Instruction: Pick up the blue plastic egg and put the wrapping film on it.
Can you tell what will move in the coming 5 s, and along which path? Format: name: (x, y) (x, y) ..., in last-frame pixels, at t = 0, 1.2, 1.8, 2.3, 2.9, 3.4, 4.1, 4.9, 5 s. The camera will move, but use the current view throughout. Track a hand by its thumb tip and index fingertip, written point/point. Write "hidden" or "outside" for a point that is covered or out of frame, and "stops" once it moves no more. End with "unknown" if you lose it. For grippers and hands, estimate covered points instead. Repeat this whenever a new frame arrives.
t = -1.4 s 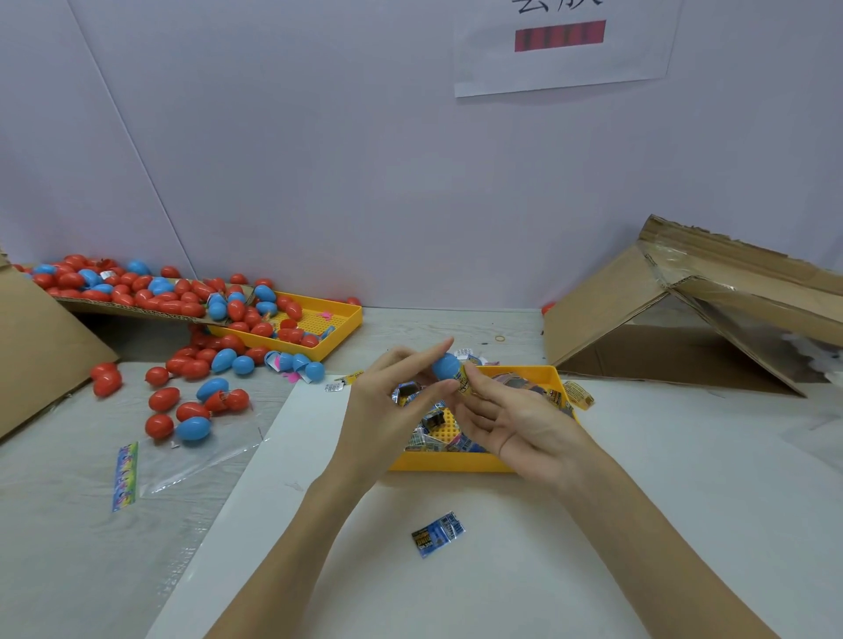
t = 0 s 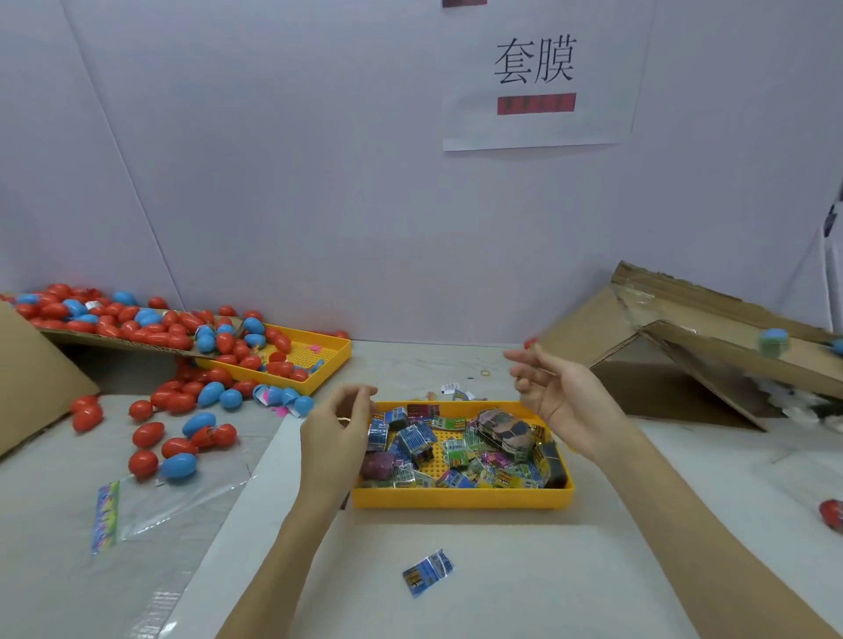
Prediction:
blue plastic egg: (230, 398) hidden (408, 404) (395, 403) (407, 417) (398, 422) (388, 423) (402, 415) (411, 412)
green wrapping film: hidden hidden (451, 452) (451, 453) (459, 453) (460, 449) (433, 422) (456, 417) (455, 417)
left hand: (360, 389)/(373, 386) (251, 386)/(232, 391) (418, 407)/(415, 385) (402, 414)/(410, 403) (414, 422)/(417, 395) (387, 410)/(414, 415) (418, 422)/(415, 419) (410, 419)/(397, 388) (409, 414)/(412, 398)
right hand: (533, 348)/(503, 358) (488, 384)/(467, 408) (446, 452)/(453, 437) (444, 453)/(448, 437) (449, 445)/(451, 437) (464, 443)/(446, 440) (441, 437)/(431, 395) (469, 402)/(464, 417) (464, 399)/(460, 420)

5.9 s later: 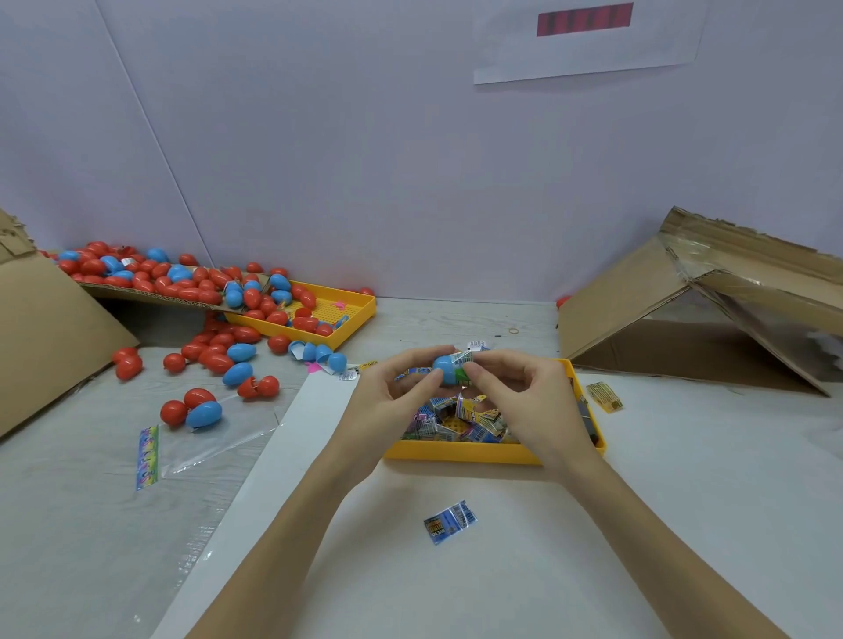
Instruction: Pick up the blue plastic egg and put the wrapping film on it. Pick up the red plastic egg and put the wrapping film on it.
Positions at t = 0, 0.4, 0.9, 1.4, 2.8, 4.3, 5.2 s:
blue plastic egg: (445, 370) (446, 372) (448, 365) (449, 367) (457, 366) outside hidden
green wrapping film: (462, 370) (462, 369) (464, 375) (466, 376) (468, 379) outside hidden
left hand: (443, 368)/(455, 345) (439, 366)/(449, 342) (452, 377)/(451, 342) (452, 381)/(447, 338) (455, 373)/(458, 340) (380, 342)/(394, 335) (320, 292)/(316, 295)
right hand: (470, 368)/(467, 355) (471, 364)/(467, 357) (469, 366)/(462, 358) (465, 365)/(443, 380) (469, 363)/(441, 372) (551, 314)/(516, 328) (496, 356)/(476, 381)

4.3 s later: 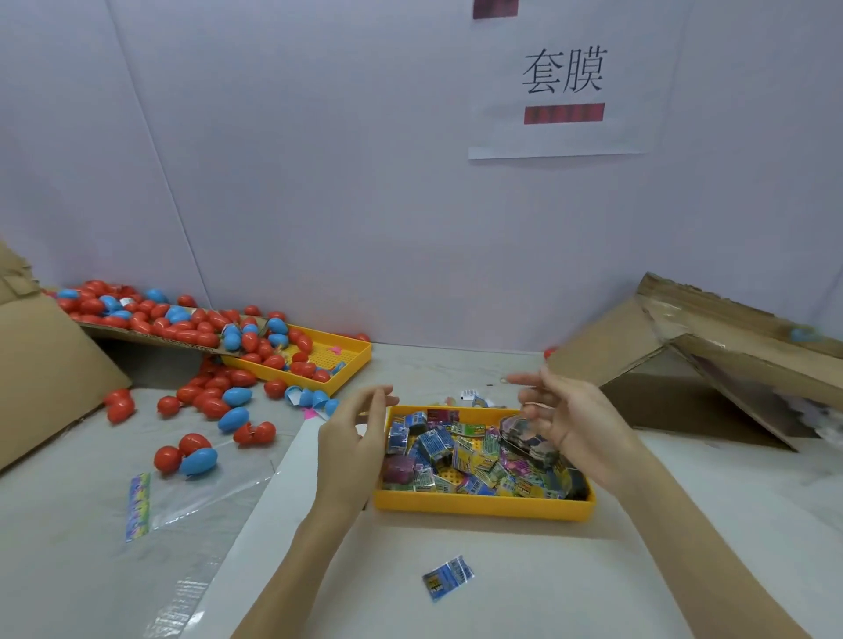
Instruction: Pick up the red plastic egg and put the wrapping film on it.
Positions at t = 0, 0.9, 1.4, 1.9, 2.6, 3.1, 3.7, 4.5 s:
red plastic egg: hidden hidden (417, 384) (423, 408) (431, 422) (438, 426) (445, 409) (461, 410)
yellow wrapping film: hidden hidden hidden (475, 441) (471, 409) (470, 413) (465, 422) (477, 405)
left hand: (379, 393)/(392, 386) (316, 338)/(311, 341) (436, 379)/(418, 364) (432, 411)/(451, 389) (463, 415)/(466, 407) (436, 383)/(447, 412) (458, 403)/(461, 399) (456, 398)/(455, 382)
right hand: (539, 369)/(507, 382) (488, 408)/(469, 433) (454, 448)/(460, 428) (482, 427)/(466, 421) (471, 416)/(464, 414) (487, 410)/(477, 421) (473, 417)/(459, 425) (479, 411)/(477, 397)

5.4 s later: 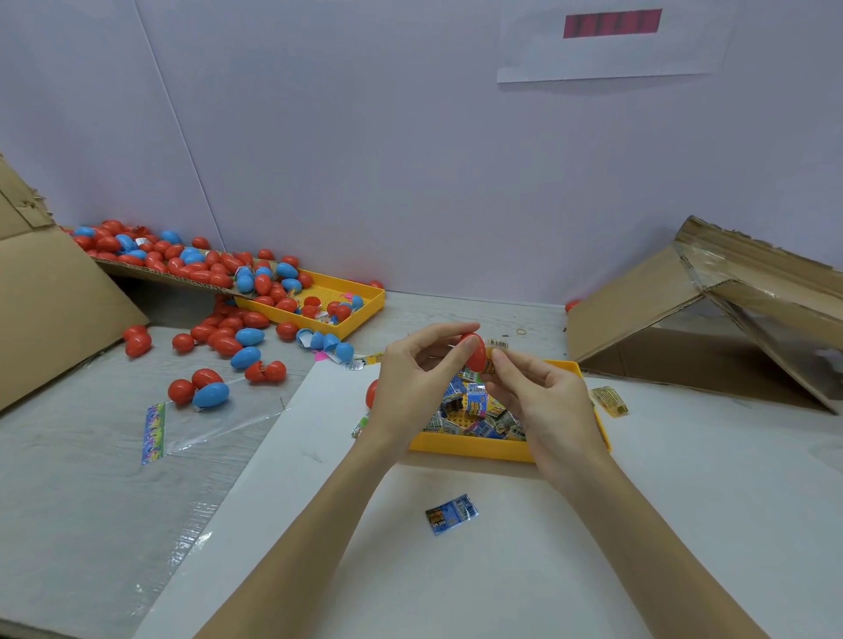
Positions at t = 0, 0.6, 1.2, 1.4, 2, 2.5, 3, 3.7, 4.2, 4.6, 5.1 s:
red plastic egg: (474, 353) (474, 350) (478, 348) (477, 350) (488, 352) (495, 374) (557, 318) hidden hidden hidden hidden
yellow wrapping film: (491, 357) (490, 355) (495, 354) (492, 358) (496, 368) (492, 369) (558, 308) hidden hidden hidden hidden
left hand: (471, 339)/(475, 323) (472, 342)/(476, 321) (473, 342)/(475, 323) (477, 347)/(473, 329) (490, 365)/(485, 332) (481, 356)/(484, 344) (434, 321)/(453, 329) (391, 320)/(398, 320) (302, 282)/(293, 276) (311, 289)/(318, 292) (421, 342)/(417, 315)
right hand: (497, 351)/(490, 346) (485, 352)/(477, 350) (493, 348)/(484, 345) (493, 352)/(480, 351) (503, 355)/(471, 361) (498, 349)/(470, 363) (564, 301)/(514, 316) (524, 350)/(495, 373) (512, 355)/(489, 378) stops

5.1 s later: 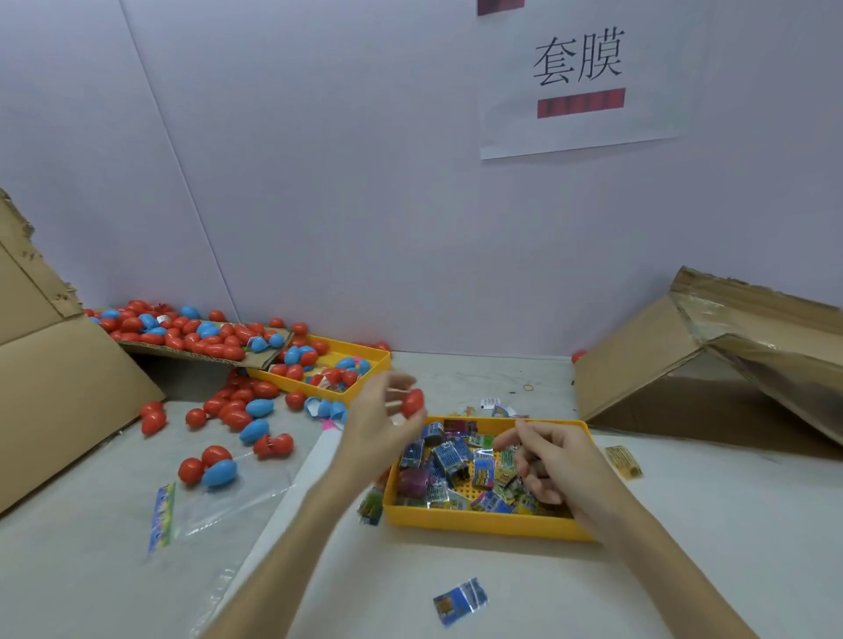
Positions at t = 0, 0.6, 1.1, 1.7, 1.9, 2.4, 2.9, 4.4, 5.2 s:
red plastic egg: (412, 402) (431, 426) (428, 449) (417, 451) (421, 454) (451, 447) (456, 432) (468, 441) (461, 433)
blue wrapping film: hidden (476, 470) (470, 435) (462, 433) (471, 433) (481, 433) (489, 428) (490, 440) (480, 435)
left hand: (422, 410)/(417, 383) (452, 439)/(447, 403) (455, 424)/(460, 442) (461, 434)/(457, 432) (464, 438)/(466, 437) (464, 439)/(462, 428) (448, 423)/(459, 409) (460, 431)/(465, 421) (458, 430)/(461, 410)
right hand: (516, 423)/(496, 447) (483, 464)/(482, 461) (486, 433)/(478, 418) (479, 429)/(478, 403) (484, 435)/(477, 430) (489, 431)/(491, 434) (497, 427)/(493, 439) (495, 418)/(482, 431) (479, 439)/(477, 416)

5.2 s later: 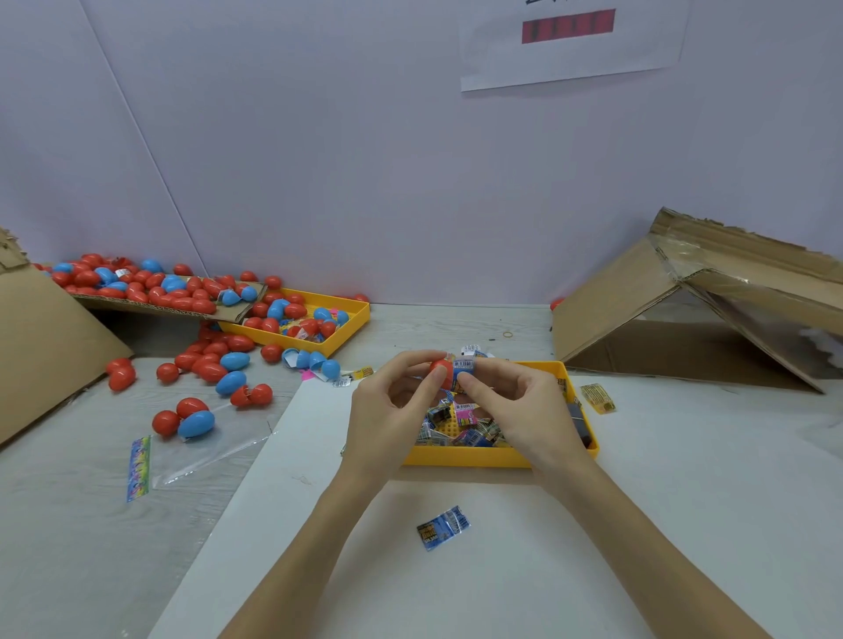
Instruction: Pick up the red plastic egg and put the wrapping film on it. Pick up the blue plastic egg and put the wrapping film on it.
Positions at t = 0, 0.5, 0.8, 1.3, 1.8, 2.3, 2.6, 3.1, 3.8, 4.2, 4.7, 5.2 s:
red plastic egg: (443, 372) (444, 372) (444, 369) (442, 371) (445, 376) (447, 370) (449, 368) (450, 364) (452, 378) (450, 379) (694, 219) hidden
blue wrapping film: (462, 373) (462, 369) (463, 367) (462, 369) (462, 377) (465, 378) (467, 381) (464, 379) (452, 378) (446, 378) (697, 227) hidden
left hand: (441, 368)/(443, 349) (442, 368)/(447, 347) (442, 367)/(443, 343) (438, 366)/(439, 343) (440, 368)/(445, 346) (453, 379)/(445, 348) (456, 385)/(444, 344) (454, 377)/(453, 342) (434, 362)/(448, 351) (427, 363)/(447, 356) (385, 348)/(412, 335) (376, 355)/(389, 359)
right hand: (461, 376)/(459, 356) (456, 377)/(459, 355) (457, 374)/(456, 349) (458, 376)/(456, 347) (466, 371)/(471, 340) (466, 368)/(468, 347) (467, 363)/(463, 351) (468, 362)/(454, 360) (458, 357)/(436, 368) (450, 366)/(428, 378) (663, 238)/(620, 212) (508, 354)/(483, 376)

